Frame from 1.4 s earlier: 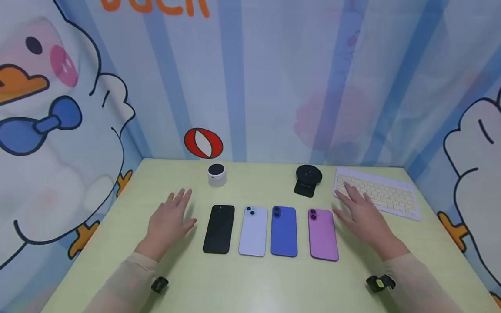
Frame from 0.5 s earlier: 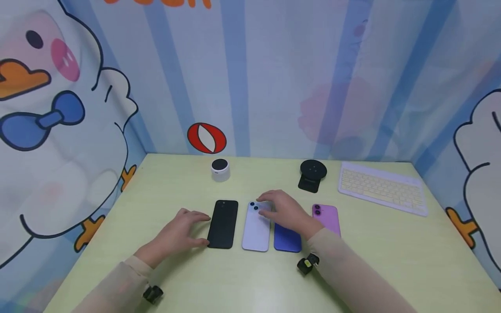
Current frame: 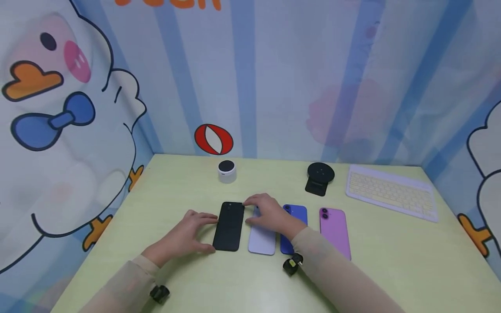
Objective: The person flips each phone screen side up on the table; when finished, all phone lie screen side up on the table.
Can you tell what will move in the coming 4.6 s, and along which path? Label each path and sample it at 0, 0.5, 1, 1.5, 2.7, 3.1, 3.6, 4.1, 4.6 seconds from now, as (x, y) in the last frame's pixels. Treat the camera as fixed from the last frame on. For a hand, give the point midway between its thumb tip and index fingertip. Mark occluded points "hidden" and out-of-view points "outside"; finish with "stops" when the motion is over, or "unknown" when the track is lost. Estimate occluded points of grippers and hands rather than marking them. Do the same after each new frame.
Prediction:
left hand: (220, 229) (223, 228) (224, 228) (226, 228) (237, 224) (234, 220) (232, 220) (226, 220) (220, 223)
right hand: (245, 208) (243, 209) (243, 209) (243, 206) (242, 203) (238, 203) (235, 202) (237, 207) (239, 210)

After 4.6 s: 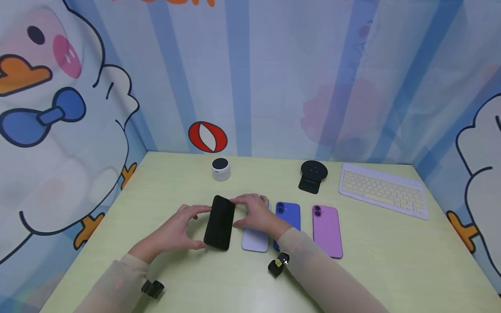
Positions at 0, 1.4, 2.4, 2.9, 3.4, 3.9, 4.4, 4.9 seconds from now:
left hand: (213, 221) (215, 223) (242, 225) (247, 228) (247, 228) (246, 228) (250, 228) (254, 228)
right hand: (233, 208) (237, 207) (267, 209) (267, 210) (266, 210) (265, 208) (266, 205) (265, 203)

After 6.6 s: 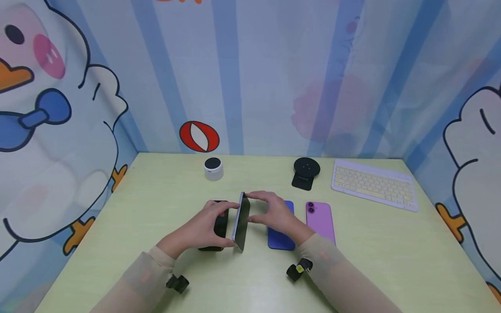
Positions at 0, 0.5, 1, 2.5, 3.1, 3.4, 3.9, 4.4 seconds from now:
left hand: (238, 219) (234, 220) (236, 226) (265, 226) (270, 227) stops
right hand: (246, 203) (253, 206) (257, 208) (289, 206) stops

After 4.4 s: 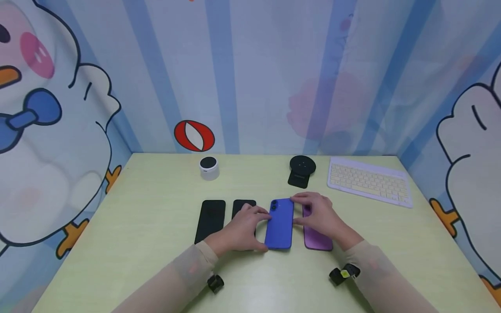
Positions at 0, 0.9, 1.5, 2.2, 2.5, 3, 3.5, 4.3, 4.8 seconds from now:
blue phone: (279, 223) (281, 221) (278, 221) (273, 220) (272, 221) (269, 221) (276, 225) stops
left hand: (269, 226) (277, 225) (276, 220) (270, 218) (268, 218) (262, 218) (265, 223) stops
right hand: (288, 205) (286, 202) (279, 202) (273, 200) (274, 202) (276, 207) (284, 208) stops

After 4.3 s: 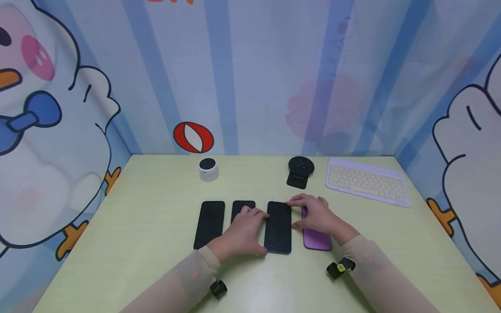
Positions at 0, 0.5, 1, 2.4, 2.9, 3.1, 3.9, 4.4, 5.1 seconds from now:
left hand: (266, 226) (267, 226) (281, 226) (301, 227) (301, 227) (302, 227) (301, 228) (304, 228) (309, 221)
right hand: (286, 209) (287, 209) (300, 207) (319, 209) (319, 209) (319, 209) (320, 205) (317, 204) (312, 202)

